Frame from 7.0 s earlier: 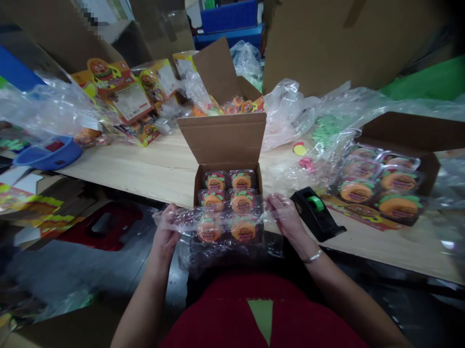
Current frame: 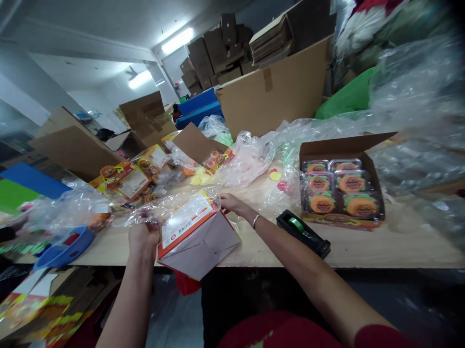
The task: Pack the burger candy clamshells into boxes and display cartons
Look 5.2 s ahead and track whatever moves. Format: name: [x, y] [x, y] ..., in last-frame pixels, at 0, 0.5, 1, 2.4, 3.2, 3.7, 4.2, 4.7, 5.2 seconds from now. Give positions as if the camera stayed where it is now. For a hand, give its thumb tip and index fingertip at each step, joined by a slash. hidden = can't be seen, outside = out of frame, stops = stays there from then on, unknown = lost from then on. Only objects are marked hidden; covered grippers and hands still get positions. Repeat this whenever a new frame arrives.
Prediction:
yellow burger candy display carton: [198, 237] [191, 231] [199, 236] [199, 236] [199, 236] [199, 236] [199, 236] [194, 232] [191, 229]
clear plastic wrapping bag: [182, 211] [169, 204] [182, 202] [157, 221] [160, 224] [170, 219] [172, 219] [169, 233] [174, 235]
right hand: [212, 202]/[216, 206] [213, 198]/[208, 193] [222, 200]/[222, 179] [116, 205]/[109, 194] [110, 205]/[118, 207] unknown

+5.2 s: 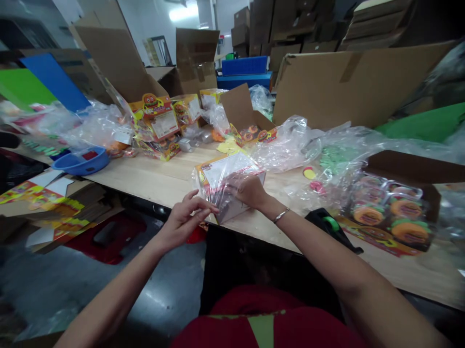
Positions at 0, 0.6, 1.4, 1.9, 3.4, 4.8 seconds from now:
yellow burger candy display carton: [230, 187] [230, 185] [232, 178] [235, 179] [232, 182] [226, 175]
clear plastic wrapping bag: [224, 184] [224, 185] [230, 176] [232, 178] [232, 180] [224, 176]
left hand: [209, 212]/[216, 214] [214, 217]/[219, 218] [239, 178]/[240, 159] [244, 181]/[250, 156] [266, 185]/[270, 180] [254, 185]/[251, 164]
right hand: [225, 188]/[224, 186] [224, 190]/[222, 186] [232, 186]/[226, 183] [246, 176]/[239, 169] [285, 157]/[266, 171] [251, 186]/[253, 201]

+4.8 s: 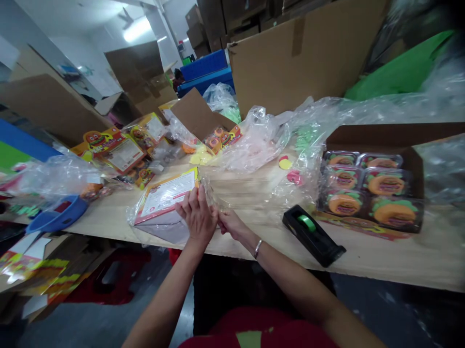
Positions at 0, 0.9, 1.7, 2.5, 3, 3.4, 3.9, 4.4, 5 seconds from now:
yellow burger candy display carton: [173, 207] [173, 209] [179, 206] [177, 207] [178, 208] [176, 208] [175, 207] [173, 208] [192, 202]
clear plastic wrapping bag: [174, 207] [174, 209] [181, 205] [179, 207] [179, 208] [178, 208] [177, 207] [173, 208] [196, 205]
left hand: [213, 206]/[200, 186] [213, 211]/[203, 191] [218, 213]/[212, 211] [212, 214]/[207, 213] [207, 214]/[206, 217] [206, 214]/[206, 217] [208, 214]/[208, 216] [120, 219]/[141, 207] [200, 221]/[203, 206]
right hand: [212, 206]/[219, 222] [220, 220]/[214, 206] [354, 242]/[346, 243] [349, 257]/[348, 261] [337, 266]/[337, 273] [211, 205]/[218, 211] [219, 209]/[224, 212] [215, 223]/[213, 202] [226, 237]/[226, 213]

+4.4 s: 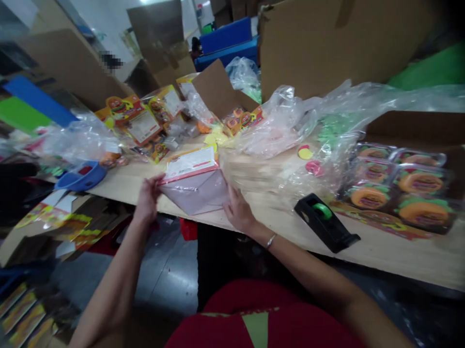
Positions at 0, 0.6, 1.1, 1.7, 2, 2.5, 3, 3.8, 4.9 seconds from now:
yellow burger candy display carton: [193, 181] [215, 176] [219, 176] [224, 174] [220, 173] [233, 172] [238, 175] [220, 178] [219, 173]
clear plastic wrapping bag: [193, 181] [219, 179] [225, 179] [227, 177] [222, 176] [234, 175] [239, 177] [222, 181] [220, 175]
left hand: [148, 182]/[164, 175] [221, 194]/[225, 181] [224, 203]/[222, 181] [231, 201]/[226, 194] [243, 190]/[232, 174] [248, 195]/[236, 169] [247, 199]/[234, 170] [237, 198]/[234, 174] [239, 199]/[234, 175]
right hand: [231, 200]/[231, 180] [246, 211]/[245, 191] [252, 202]/[251, 204] [247, 199]/[247, 205] [244, 205]/[244, 209] [351, 226]/[350, 231] [368, 239]/[363, 241] [359, 258]/[355, 261] [237, 201]/[243, 207]

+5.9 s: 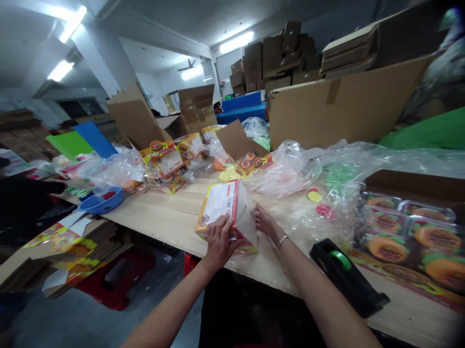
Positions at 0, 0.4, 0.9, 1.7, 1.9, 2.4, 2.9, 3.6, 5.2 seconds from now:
yellow burger candy display carton: [227, 215] [227, 223] [242, 235] [167, 216] [162, 216] [139, 200] [159, 194] stops
clear plastic wrapping bag: [228, 217] [227, 223] [242, 240] [168, 217] [162, 217] [140, 201] [159, 194] stops
open burger candy display carton: [411, 230] [411, 230] [411, 230] [411, 230] [411, 230] [411, 230] [411, 230] [402, 224] [268, 215]
clear plastic wrapping bag: [327, 213] [327, 213] [327, 213] [327, 213] [327, 213] [327, 213] [327, 213] [324, 207] [221, 194]
left hand: [242, 238]/[233, 217] [219, 262]/[225, 256] [203, 262]/[213, 253] [189, 236]/[176, 223] [183, 220]/[168, 207] [156, 199]/[141, 195] [191, 195]/[182, 189] [361, 224]/[352, 216] [242, 215]/[239, 204]

